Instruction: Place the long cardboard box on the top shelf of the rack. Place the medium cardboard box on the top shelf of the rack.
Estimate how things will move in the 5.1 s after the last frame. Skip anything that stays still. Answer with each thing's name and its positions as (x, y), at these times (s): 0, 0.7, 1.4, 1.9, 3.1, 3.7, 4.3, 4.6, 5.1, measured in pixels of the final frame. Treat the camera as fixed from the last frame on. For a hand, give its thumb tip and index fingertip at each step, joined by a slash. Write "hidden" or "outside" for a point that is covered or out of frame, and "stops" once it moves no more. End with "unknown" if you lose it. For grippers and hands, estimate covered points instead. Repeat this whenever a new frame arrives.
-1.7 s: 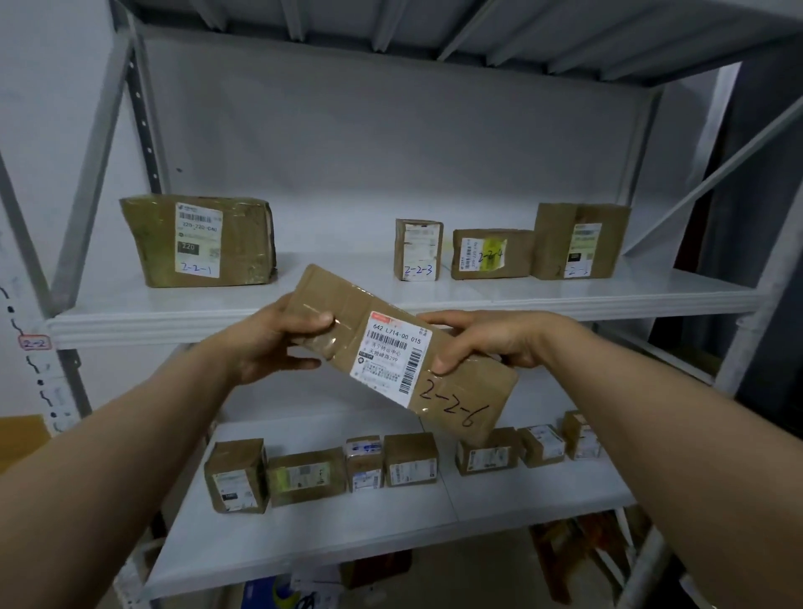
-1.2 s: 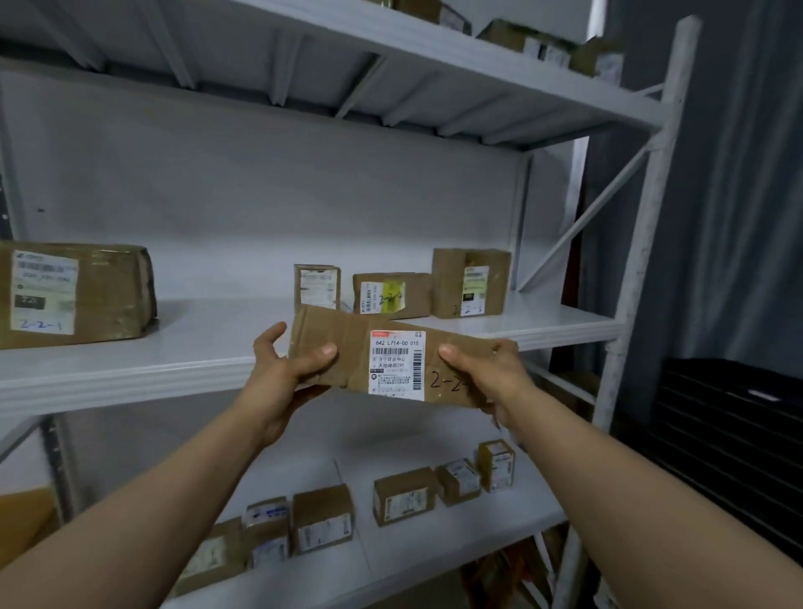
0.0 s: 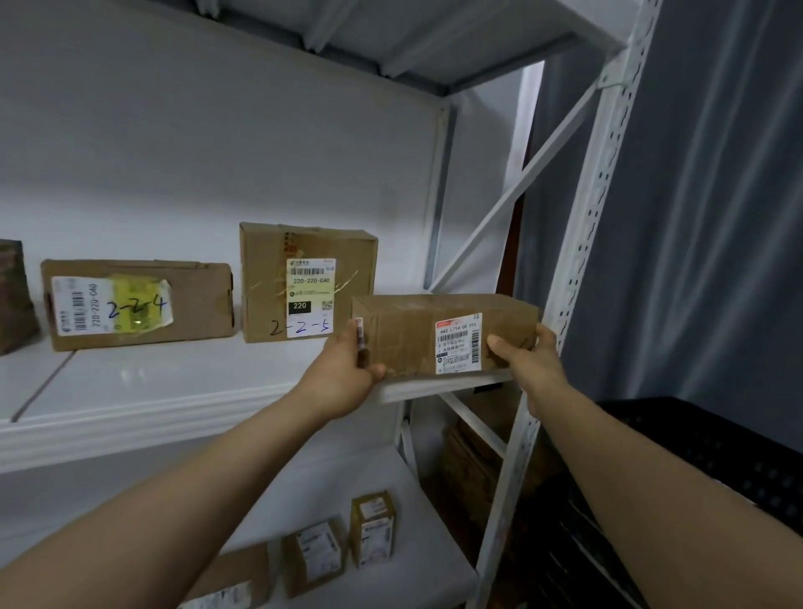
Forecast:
long cardboard box marked 2-2-6: (445, 337) (501, 320) (474, 297) (478, 297) (443, 321) hidden hidden hidden hidden
left hand: (385, 365)/(376, 326) (427, 351)/(449, 290) (403, 325)/(411, 273) (410, 343)/(412, 297) (31, 479)/(48, 425) unknown
right hand: (490, 339)/(527, 324) (487, 327)/(501, 290) (462, 317)/(464, 274) (451, 312)/(451, 279) (89, 442)/(83, 440) outside outside outside outside

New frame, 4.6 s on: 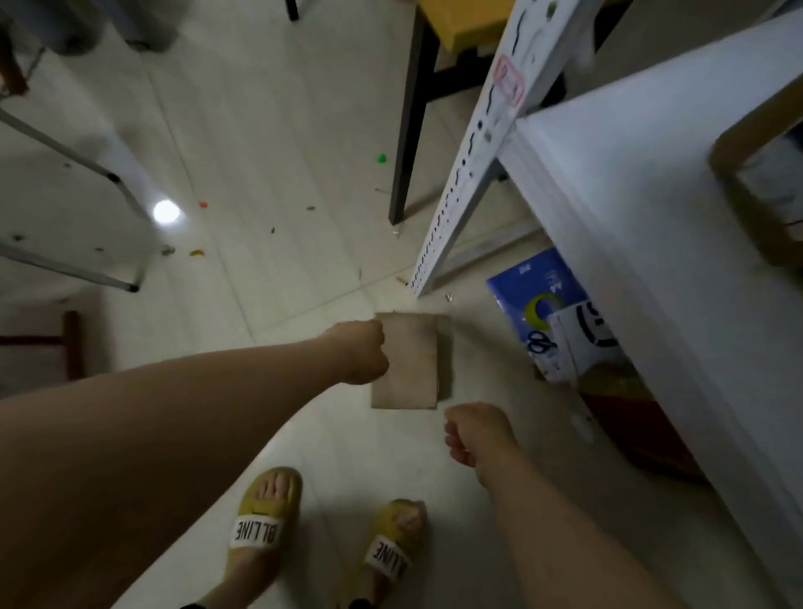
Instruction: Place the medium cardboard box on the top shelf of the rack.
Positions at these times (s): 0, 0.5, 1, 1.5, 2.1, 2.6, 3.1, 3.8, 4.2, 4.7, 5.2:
medium cardboard box marked 2-2-2: (405, 360) (404, 362) (383, 411) (465, 453) hidden hidden hidden hidden hidden hidden hidden
left hand: (377, 355)/(376, 336) (404, 330)/(397, 303) (356, 326)/(330, 356) (222, 300)/(289, 346) unknown
right hand: (450, 423)/(445, 426) (429, 381)/(430, 401) (428, 438)/(441, 438) outside/(607, 576) unknown

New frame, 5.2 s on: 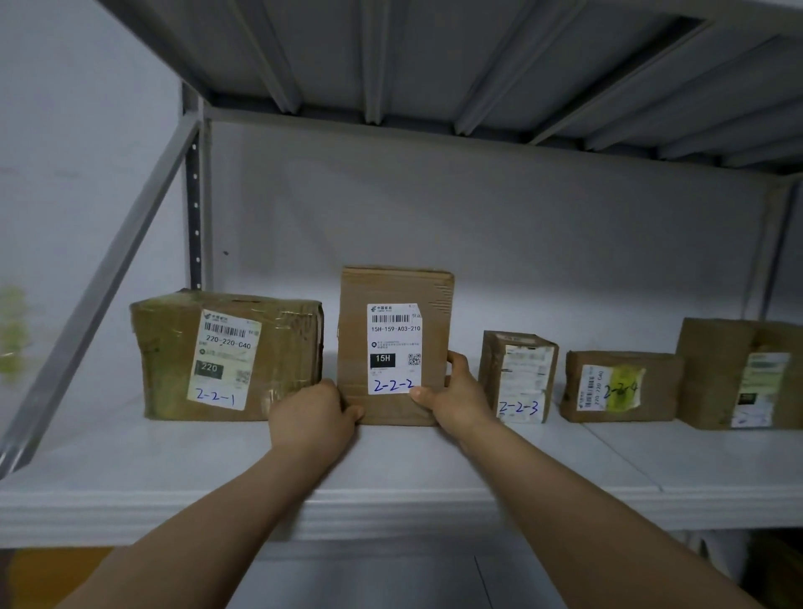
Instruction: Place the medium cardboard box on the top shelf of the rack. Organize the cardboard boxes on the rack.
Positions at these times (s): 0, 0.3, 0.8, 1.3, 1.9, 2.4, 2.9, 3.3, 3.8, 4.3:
medium cardboard box marked 2-2-2: (394, 347) (393, 345) (392, 345) (388, 345) (388, 345) (406, 345) (412, 345) (405, 344) (457, 339) (655, 329)
small white-labelled box marked 2-2-3: (519, 377) (519, 377) (519, 377) (519, 377) (517, 377) (486, 375) (466, 375) (448, 376) (442, 374) (443, 357)
left hand: (358, 399)/(332, 403) (356, 397)/(331, 402) (368, 400)/(346, 412) (488, 400)/(461, 405) (462, 334)/(476, 273) (430, 329)/(432, 251) (432, 335)/(429, 257) (413, 325)/(413, 257) (418, 329)/(412, 259) (583, 360)/(579, 313)
right hand: (410, 388)/(440, 353) (411, 386)/(434, 357) (429, 395)/(448, 362) (495, 385)/(488, 370) (538, 367)/(525, 323) (504, 370)/(494, 334) (485, 371)/(473, 338) (464, 369)/(452, 337) (465, 372)/(458, 323) (613, 346)/(600, 326)

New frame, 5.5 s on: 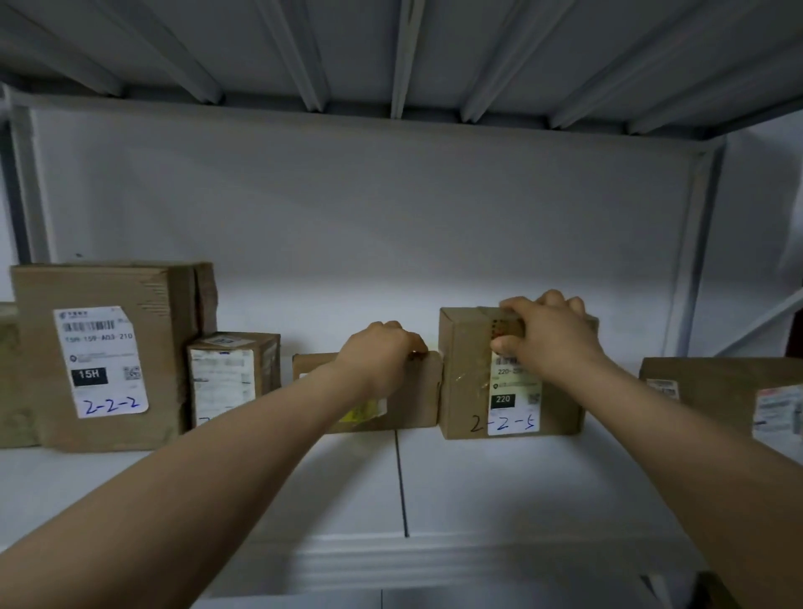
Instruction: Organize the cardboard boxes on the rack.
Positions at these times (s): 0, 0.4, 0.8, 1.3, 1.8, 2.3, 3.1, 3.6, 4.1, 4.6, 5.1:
long cardboard box marked 2-2-6: (734, 404) (734, 404) (734, 404) (734, 404) (774, 408) (706, 398) (697, 398) hidden hidden hidden hidden
flat box with yellow label marked 2-2-4: (368, 392) (335, 394) (336, 400) (336, 395) (336, 395) (336, 395) (336, 395) hidden hidden hidden hidden
square cardboard box marked 2-2-5: (514, 373) (486, 371) (483, 375) (479, 380) (485, 375) (485, 375) (485, 375) (485, 375) hidden hidden hidden
left hand: (393, 356)/(426, 343) (366, 351)/(393, 341) (362, 354)/(394, 349) (399, 341)/(411, 305) (584, 338)/(580, 300) (557, 348)/(569, 312) (561, 355)/(582, 298) (702, 106)/(677, 120) outside outside outside
right hand: (492, 335)/(502, 296) (460, 334)/(471, 301) (463, 334)/(474, 304) (469, 324)/(486, 292) (774, 371)/(736, 340) (633, 379)/(607, 359) (606, 379)/(585, 370) (682, 129)/(715, 167) outside outside outside

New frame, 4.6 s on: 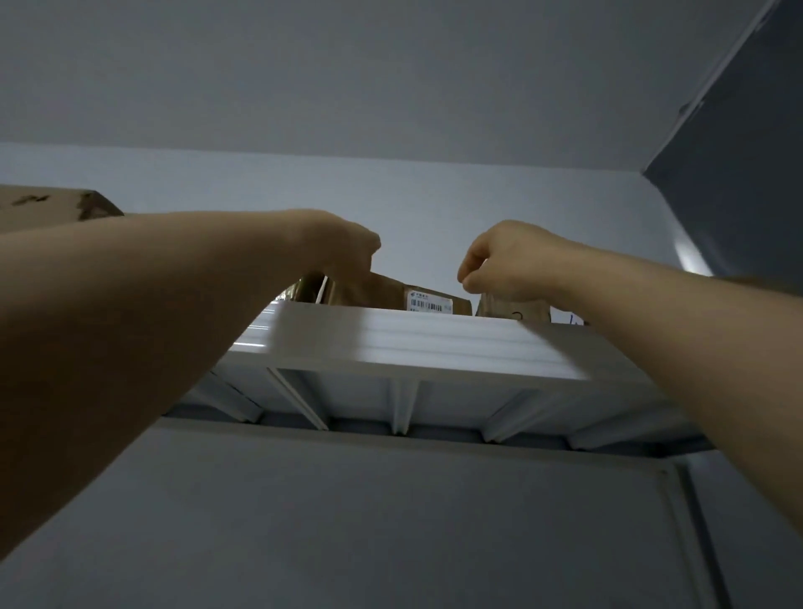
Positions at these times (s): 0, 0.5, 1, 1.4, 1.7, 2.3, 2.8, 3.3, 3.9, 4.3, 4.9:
brown box with purple characters and 15H label: (401, 296) (401, 293) (388, 293) (396, 285) (399, 274) (387, 282) (383, 282) (380, 283) (387, 285) (425, 283) (425, 283)
left hand: (359, 269)/(368, 246) (380, 293)/(364, 258) (371, 279)/(364, 257) (362, 266)/(357, 248) (357, 248)/(357, 232) (326, 231)/(342, 203) (299, 231)/(305, 203) (314, 237)/(309, 228) (343, 235)/(345, 199) (477, 255)/(482, 223) (546, 317)/(553, 284)
right hand: (470, 277)/(456, 279) (458, 278)/(448, 268) (475, 306)/(458, 273) (493, 295)/(481, 259) (477, 263)/(480, 231) (453, 294)/(467, 253) (446, 297)/(471, 256) (441, 301)/(461, 281) (477, 277)/(468, 251) (584, 249)/(540, 254) (681, 291)/(677, 257)

